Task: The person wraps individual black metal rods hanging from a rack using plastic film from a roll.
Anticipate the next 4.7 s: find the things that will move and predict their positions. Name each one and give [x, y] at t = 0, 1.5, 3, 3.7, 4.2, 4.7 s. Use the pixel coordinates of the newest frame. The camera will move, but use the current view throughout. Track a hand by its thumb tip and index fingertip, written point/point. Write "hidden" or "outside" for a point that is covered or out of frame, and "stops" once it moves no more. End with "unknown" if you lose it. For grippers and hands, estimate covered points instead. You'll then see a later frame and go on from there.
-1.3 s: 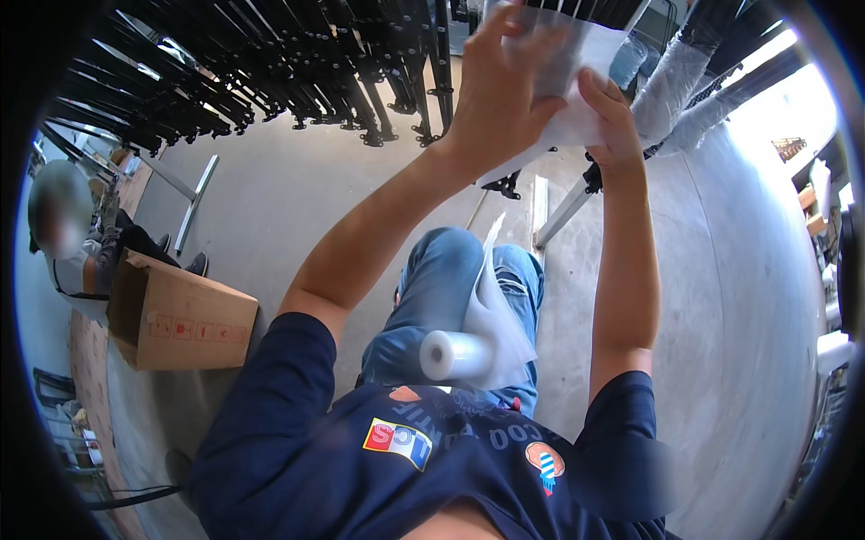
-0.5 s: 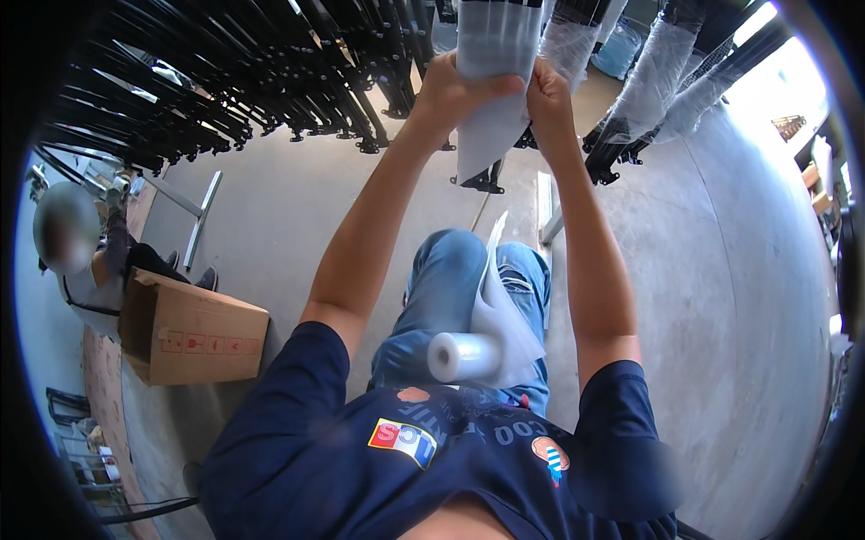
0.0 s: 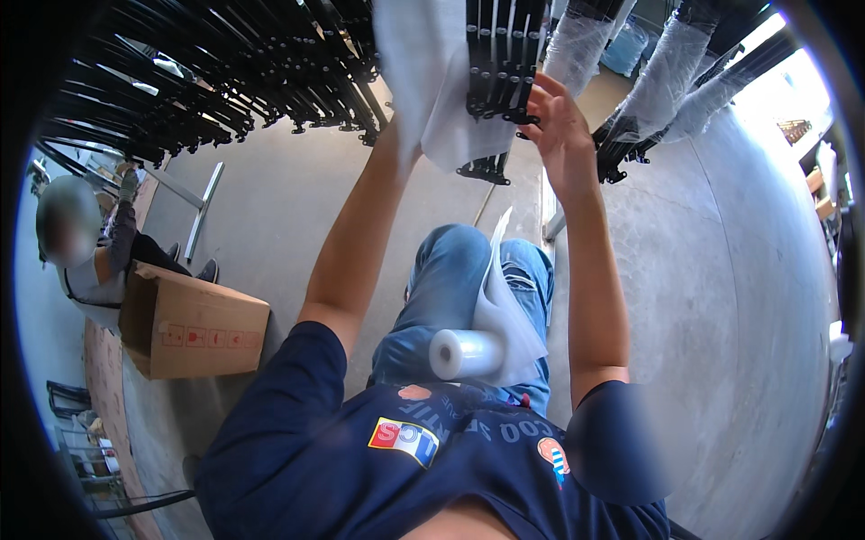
white foam wrapping sheet: [432, 81] [437, 63] [441, 49] [423, 50] [426, 53] [527, 59]
bundle of black metal rods: [503, 47] [516, 42] outside outside outside outside
left hand: [461, 72]/[475, 51] [474, 112]/[486, 108] [443, 81]/[447, 52] [427, 69]/[414, 54] [425, 80]/[419, 53] [512, 134]/[536, 89]
right hand: [565, 96]/[533, 73] [540, 125]/[556, 96] [482, 90]/[488, 75] [478, 84]/[484, 48] [470, 81]/[474, 54] [509, 85]/[518, 56]

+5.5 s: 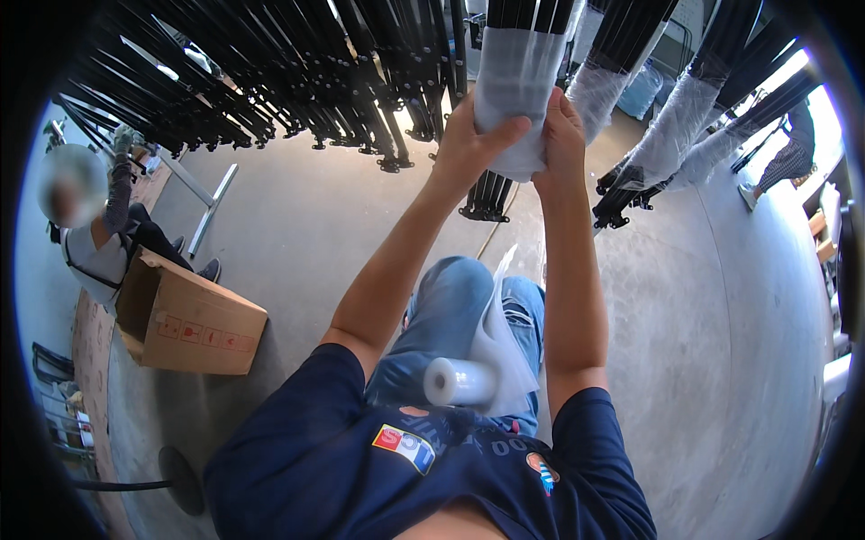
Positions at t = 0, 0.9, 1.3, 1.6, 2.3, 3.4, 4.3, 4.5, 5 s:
roll of clear plastic film: [458, 382] [458, 382] [449, 385] [449, 386] [566, 215] [544, 172] [627, 156] [620, 116] hidden
white foam wrapping sheet: [515, 99] [507, 91] [513, 160] [515, 142] [520, 92] [521, 74] [531, 107] [527, 110] [517, 106]
bundle of black metal rods: [527, 15] [514, 15] [480, 189] [470, 200] [534, 13] outside outside outside outside
left hand: [528, 124]/[511, 96] [519, 101]/[514, 95] [517, 91]/[501, 81] [514, 84]/[498, 65] [500, 128]/[520, 128] [525, 115]/[526, 116] [502, 115]/[500, 122] [496, 112]/[494, 117] [479, 108]/[478, 106]
right hand: [558, 92]/[534, 85] [557, 147]/[553, 136] [470, 400]/[464, 358] [463, 410]/[456, 360] [622, 241]/[597, 186] [546, 178]/[594, 132] [600, 147]/[684, 123] [589, 111]/[674, 89] [527, 79]/[552, 25]

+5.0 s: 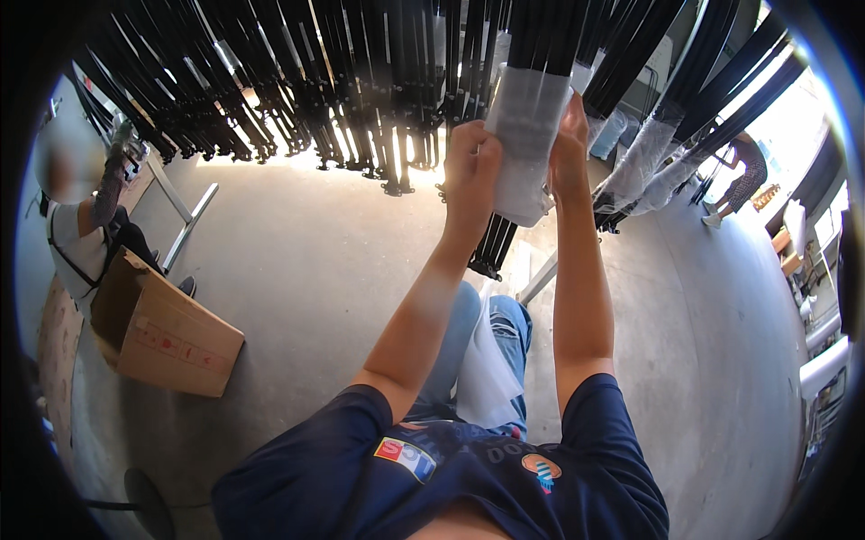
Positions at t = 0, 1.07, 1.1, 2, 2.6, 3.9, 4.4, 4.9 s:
roll of clear plastic film: hidden hidden hidden [456, 111] [608, 115] [589, 71] [511, 49] [488, 53]
white foam wrapping sheet: [524, 142] [511, 140] [511, 139] [551, 151] [496, 167] [523, 139] [532, 144] [527, 149]
bundle of black metal rods: [545, 35] [534, 40] [534, 40] [595, 49] [549, 25] [549, 24] [562, 27] [563, 29]
left hand: [496, 141]/[495, 140] [494, 142]/[477, 89] [495, 144]/[479, 89] [435, 106]/[466, 100] [626, 142]/[561, 93] [527, 74]/[532, 78] [525, 88]/[507, 71] [517, 79]/[493, 50]
right hand: [532, 122]/[552, 80] [526, 117]/[528, 84] [526, 118]/[524, 86] [541, 153]/[553, 135] [601, 192]/[573, 145] [556, 78]/[590, 71] [548, 71]/[558, 59] [563, 79]/[549, 73]

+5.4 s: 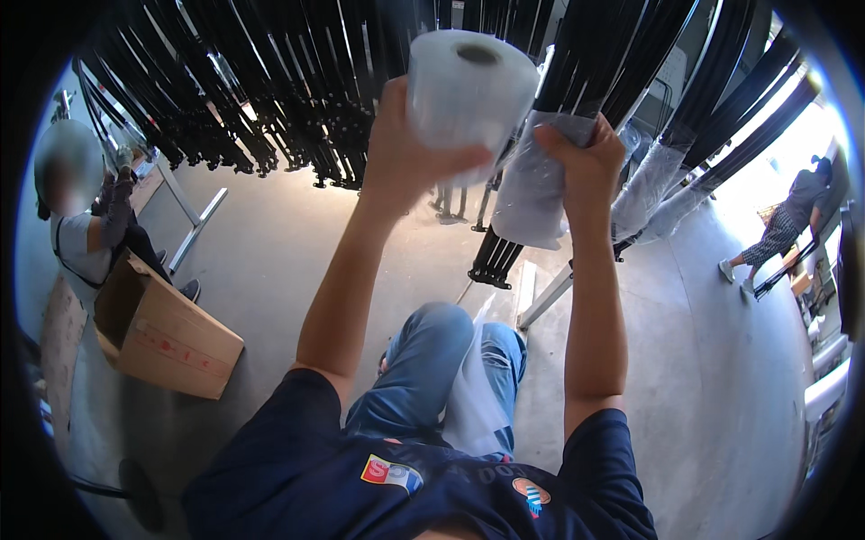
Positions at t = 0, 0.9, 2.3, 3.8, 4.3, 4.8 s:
roll of clear plastic film: [468, 103] [434, 94] [453, 114] [444, 102] [467, 75] [458, 76]
white foam wrapping sheet: [538, 182] [507, 173] [534, 172] [511, 164] [533, 164] [527, 157]
bundle of black metal rods: [584, 65] [555, 56] [605, 75] [602, 69] [593, 65] [575, 63]
left hand: [490, 159]/[429, 87] [433, 105]/[432, 78] [458, 133]/[450, 92] [470, 132]/[402, 70] [482, 105]/[426, 34] [485, 100]/[413, 38]
right hand: [535, 127]/[555, 121] [495, 132]/[509, 112] [550, 148]/[561, 129] [546, 153]/[544, 97] [537, 155]/[525, 115] [538, 139]/[516, 113]

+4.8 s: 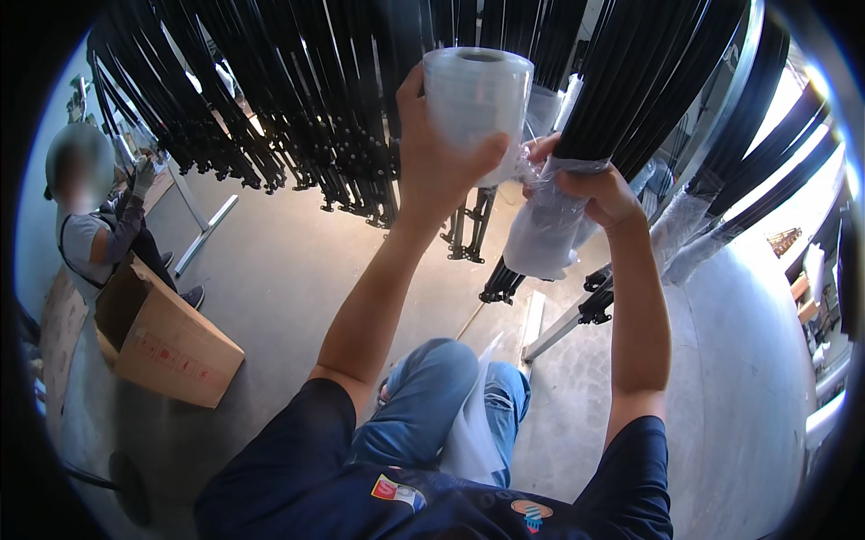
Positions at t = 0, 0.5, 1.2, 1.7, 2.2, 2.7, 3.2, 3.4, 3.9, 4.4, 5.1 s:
roll of clear plastic film: [477, 111] [419, 150] [636, 153] [645, 145] [678, 169] [673, 199] [598, 174] [596, 190] [648, 139] [521, 88] [513, 103]
white foam wrapping sheet: [550, 220] [547, 216] [506, 171] [512, 173] [512, 173] [540, 215] [504, 224] [505, 226] [510, 223] [536, 230] [551, 226]
bundle of black metal rods: [605, 101] [599, 99] [554, 64] [558, 66] [558, 66] [583, 92] [542, 84] [549, 78] [557, 70] [586, 69] [609, 69]
left hand: [505, 140]/[429, 63] [424, 180]/[379, 109] [634, 205]/[600, 93] [654, 204]/[605, 84] [618, 197]/[594, 121] [577, 173]/[577, 152] [537, 168]/[542, 135] [537, 169]/[541, 139] [546, 169]/[541, 134] [541, 126]/[562, 142] [552, 134]/[522, 98]
right hand: [561, 186]/[538, 154] [548, 186]/[538, 155] [557, 164]/[565, 139] [634, 232]/[654, 168] [700, 178]/[701, 159] [718, 218]/[695, 187] [619, 189]/[619, 153] [592, 199]/[602, 145] [667, 122]/[671, 112] [556, 114]/[562, 103] [561, 118]/[550, 119]

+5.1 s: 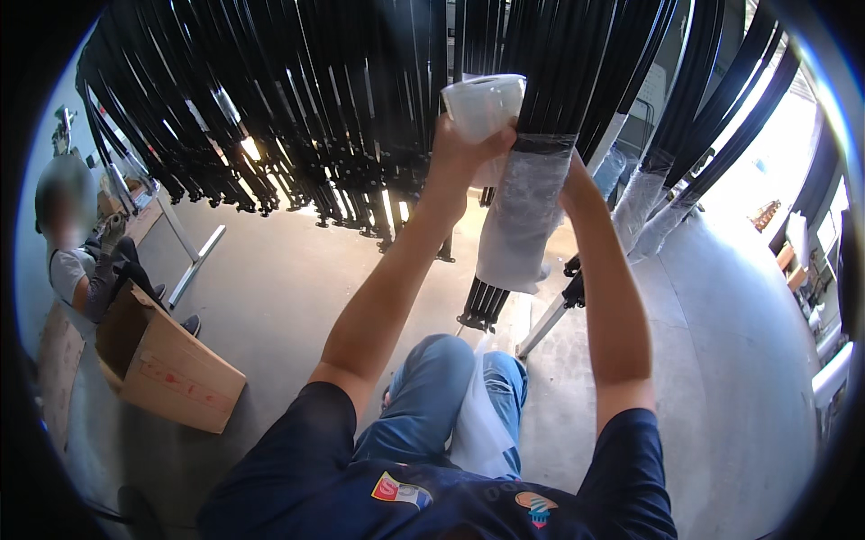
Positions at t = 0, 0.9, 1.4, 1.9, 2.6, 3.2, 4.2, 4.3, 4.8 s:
roll of clear plastic film: [482, 115] [522, 242] [556, 271] [603, 279] [461, 235] [424, 232] [563, 262] [558, 265] [569, 262]
white foam wrapping sheet: [524, 213] [525, 160] [534, 201] [528, 219] [530, 224] [515, 219] [486, 193] [486, 193] [505, 207]
bundle of black metal rods: [557, 78] [550, 98] [558, 114] [556, 117] [566, 119] [548, 116] [509, 116] [509, 116] [526, 106]
left hand: [514, 136]/[490, 110] [535, 278]/[466, 208] [494, 235]/[503, 203] [515, 198]/[539, 194] [474, 246]/[446, 198] [442, 243]/[406, 203] [584, 265]/[536, 215] [552, 254]/[532, 224] [490, 257]/[491, 228]
right hand: [523, 123]/[514, 125] [531, 155]/[546, 146] [569, 301]/[594, 252] [627, 284]/[621, 263] [506, 212]/[505, 199] [498, 245]/[507, 213] [599, 283]/[562, 236] [600, 281]/[560, 234] [613, 274]/[565, 222]

